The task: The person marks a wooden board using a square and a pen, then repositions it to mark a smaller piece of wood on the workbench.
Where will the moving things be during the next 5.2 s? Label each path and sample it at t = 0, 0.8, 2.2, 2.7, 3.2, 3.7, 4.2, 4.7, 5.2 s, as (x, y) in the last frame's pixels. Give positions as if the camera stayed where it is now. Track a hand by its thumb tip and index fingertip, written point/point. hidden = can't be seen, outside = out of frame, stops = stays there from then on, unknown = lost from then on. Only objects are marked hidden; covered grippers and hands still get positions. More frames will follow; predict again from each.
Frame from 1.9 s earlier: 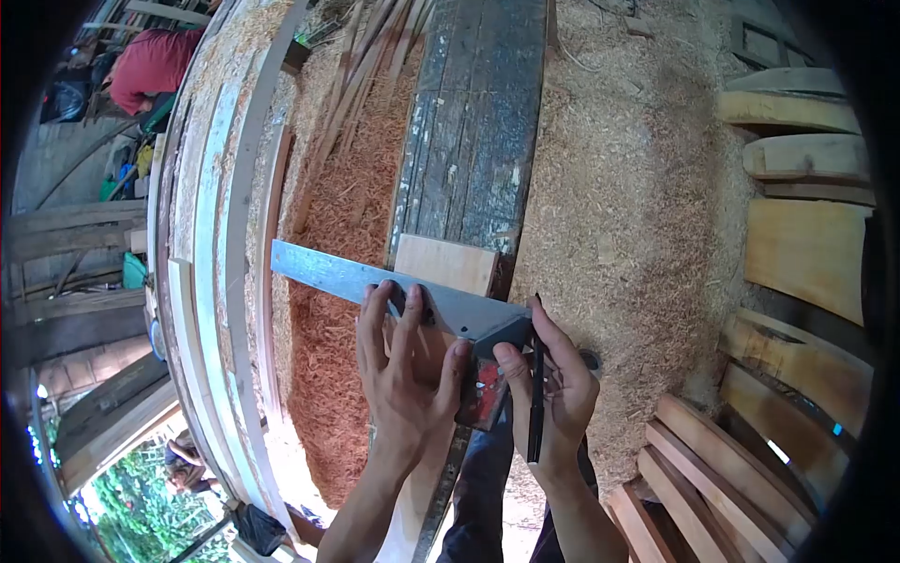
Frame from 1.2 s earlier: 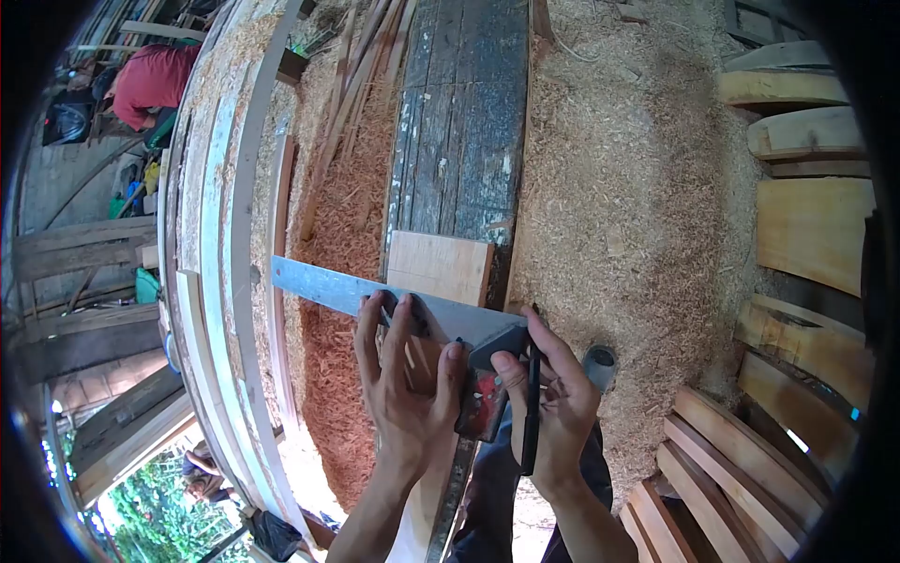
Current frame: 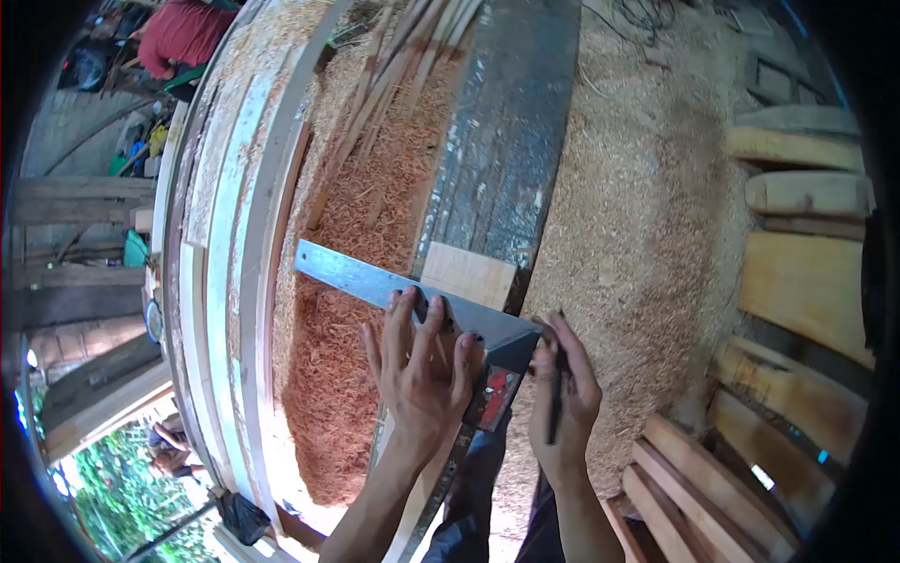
metal try square with red and black handle: (450, 311) (400, 302) (440, 308) (470, 410) (552, 549) outside (82, 362) outside hidden
black pen: (555, 383) (537, 310) (549, 390) (586, 448) (690, 539) hidden hidden (105, 36) hidden
left hand: (464, 340)/(435, 301) (457, 338)/(428, 303) (463, 339)/(435, 302) (444, 427)/(437, 397) (376, 535)/(379, 519) (285, 539)/(296, 514) (191, 508)/(208, 484) outside unknown
right hand: (544, 349)/(556, 315) (488, 309)/(492, 297) (511, 369)/(532, 341) (552, 445)/(561, 412) (657, 561)/(664, 520) (762, 554)/(776, 474) unknown

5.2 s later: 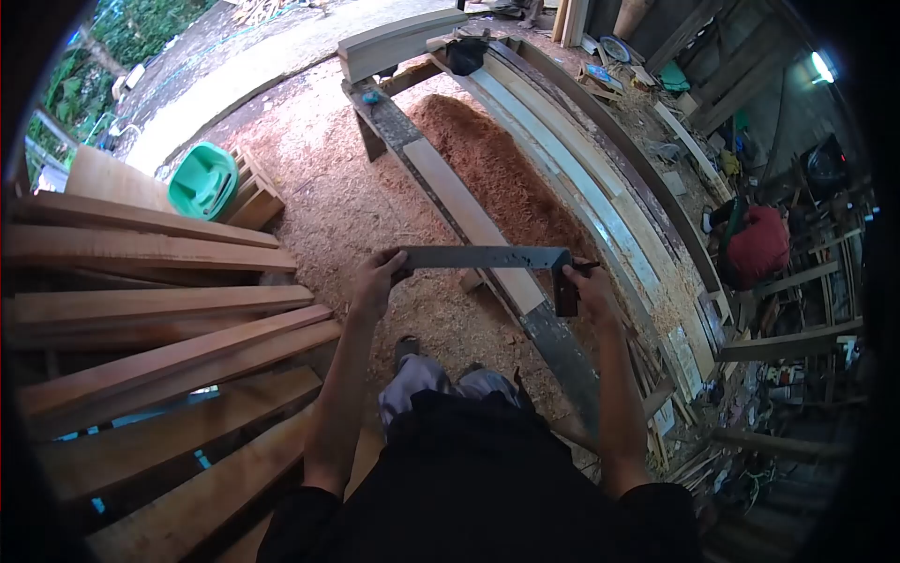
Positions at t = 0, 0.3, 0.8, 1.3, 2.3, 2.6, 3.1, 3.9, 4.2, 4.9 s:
metal try square with red and black handle: (501, 258) (459, 224) (393, 188) (387, 178) (426, 115) (404, 98) (377, 96) (424, 160) (419, 152) (418, 152)
black pen: (585, 266) (550, 232) (490, 189) (481, 175) (509, 104) (484, 83) (390, 95) (436, 159) (431, 158) (427, 157)
left hand: (401, 252)/(402, 249) (356, 225)/(360, 222) (302, 193)/(307, 191) (300, 189)/(305, 187) (342, 135)/(341, 135) (340, 128)/(325, 130) (375, 78)/(375, 82) (399, 175)/(405, 177) (403, 165)/(407, 170) (403, 162)/(405, 167)
right hand: (564, 268)/(564, 262) (527, 236)/(530, 232) (462, 197)/(473, 198) (455, 183)/(464, 178) (491, 106)/(488, 105) (456, 91)/(460, 89) (374, 88)/(377, 80) (429, 161)/(429, 150) (426, 161)/(425, 151) (423, 164)/(420, 151)

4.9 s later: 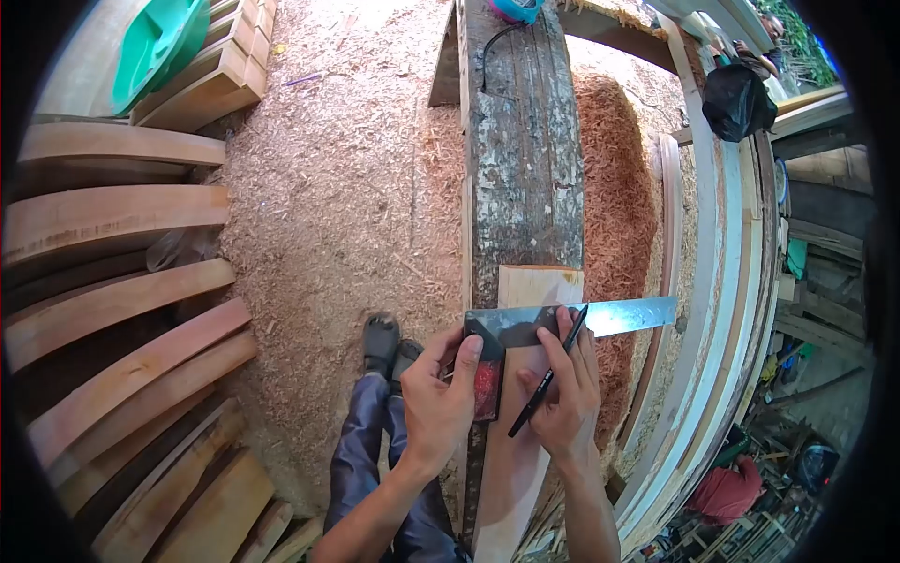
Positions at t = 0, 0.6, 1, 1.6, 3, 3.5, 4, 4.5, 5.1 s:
metal try square with red and black handle: (540, 324) (538, 324) (544, 323) (541, 326) (551, 323) (535, 344) (529, 358) (527, 380) (529, 381)
black pen: (548, 372) (554, 369) (595, 376) (608, 316) (659, 313) (550, 373) (543, 388) (537, 410) (538, 411)
left hand: (476, 339)/(470, 329) (485, 341)/(479, 330) (487, 341)/(482, 335) (486, 337)/(479, 328) (487, 339)/(478, 330) (482, 365)/(475, 353) (478, 379)/(470, 367) (476, 403)/(474, 388) (482, 402)/(481, 383)
right hand: (522, 370)/(545, 328) (525, 368)/(552, 326) (557, 361)/(579, 319) (566, 305)/(554, 302) (626, 301)/(614, 300) (549, 358)/(553, 335) (548, 374)/(546, 352) (541, 396)/(543, 377) (541, 397)/(545, 376)

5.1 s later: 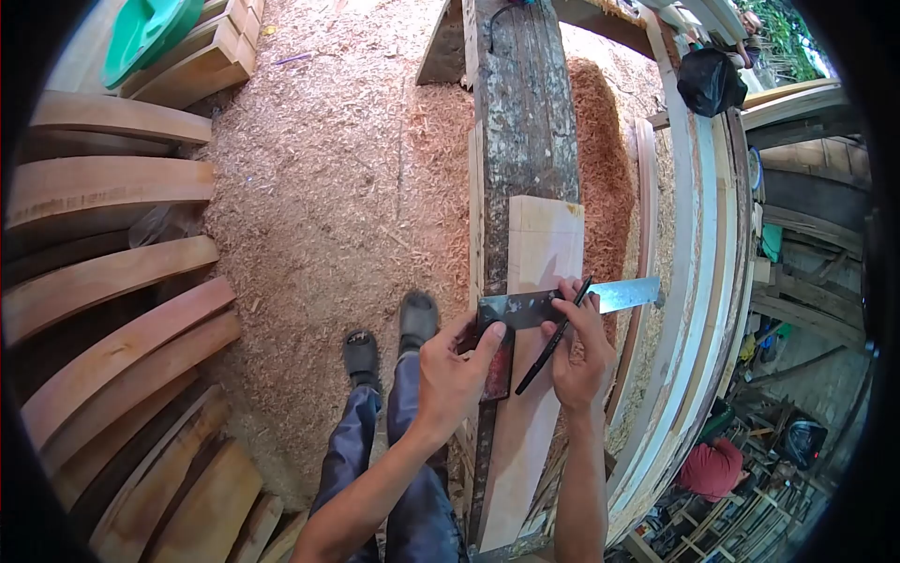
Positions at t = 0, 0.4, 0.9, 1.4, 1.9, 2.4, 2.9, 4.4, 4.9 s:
metal try square with red and black handle: (543, 307) (540, 289) stops
black pen: (554, 338) (557, 321) (558, 313) (576, 315) (611, 279) (582, 315) (577, 310) (610, 262) (606, 266)
left hand: (500, 329)/(495, 314) (500, 310)/(492, 297) unknown
right hand: (554, 325)/(558, 300) (562, 306)/(559, 283) (563, 300)/(558, 276) (566, 294)/(568, 273) (585, 261)/(568, 249) (558, 304)/(566, 274) (555, 300)/(559, 278) (571, 258)/(559, 257) (559, 261)/(553, 257)

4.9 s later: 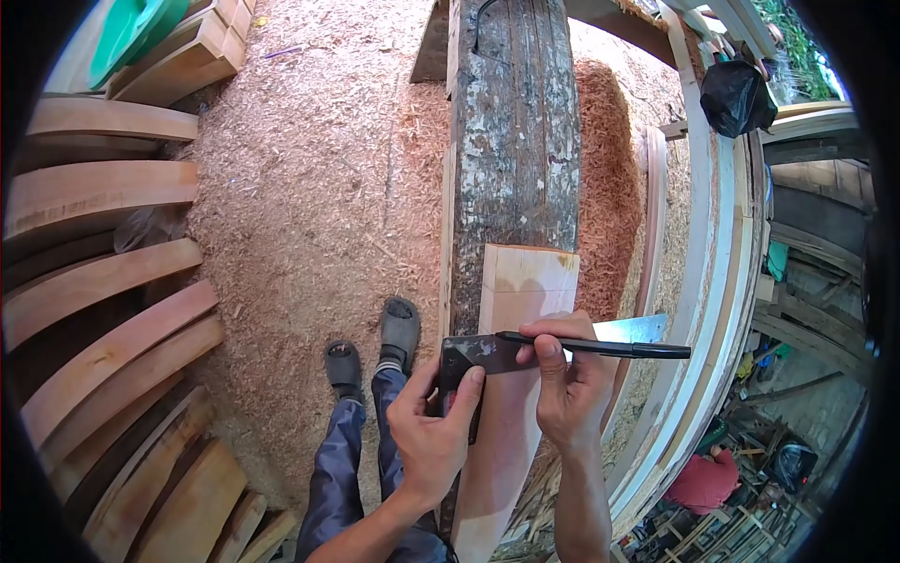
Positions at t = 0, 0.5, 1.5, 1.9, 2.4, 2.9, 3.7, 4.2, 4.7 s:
black pen: (595, 348) (608, 350) (524, 393) (525, 388) (525, 387) (550, 387) (594, 358) (589, 359) (608, 357)
right hand: (536, 337)/(530, 328) (548, 340)/(541, 330) (522, 379)/(529, 352) (530, 376)/(529, 349) (529, 373)/(526, 347) (541, 370)/(550, 342) (549, 344)/(538, 338) (539, 344)/(532, 338) (560, 343)/(552, 340)

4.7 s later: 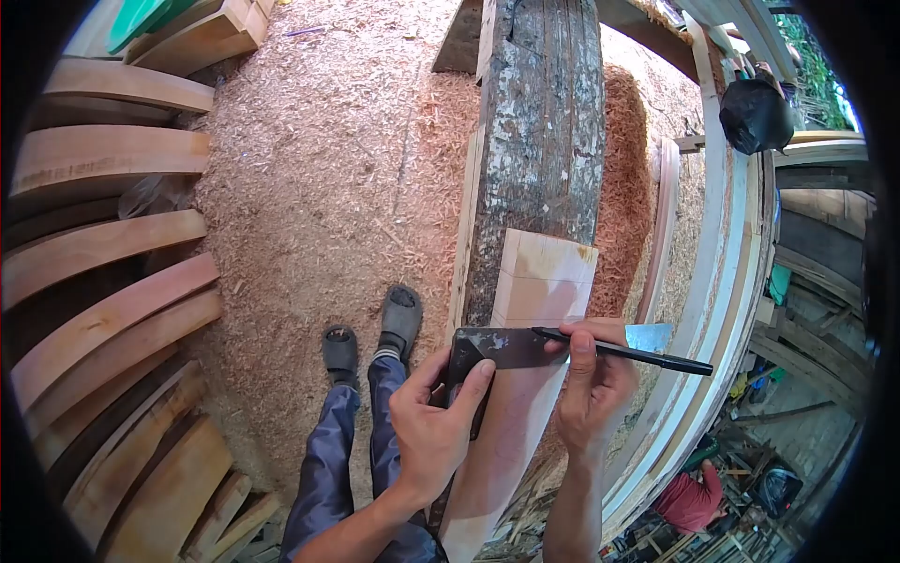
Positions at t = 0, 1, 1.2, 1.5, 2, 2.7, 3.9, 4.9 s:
metal try square with red and black handle: (529, 348) (530, 348) (539, 349) (503, 435) outside outside hidden outside
black pen: (623, 352) (608, 365) (582, 388) (534, 459) outside outside hidden outside
left hand: (487, 366)/(472, 347) (487, 365)/(475, 345) (485, 366)/(473, 347) (408, 426)/(415, 406) outside/(251, 559) unknown
right hand: (577, 333)/(568, 330) (556, 344)/(556, 322) (576, 353)/(584, 329) (544, 460)/(550, 423) outside outside unknown

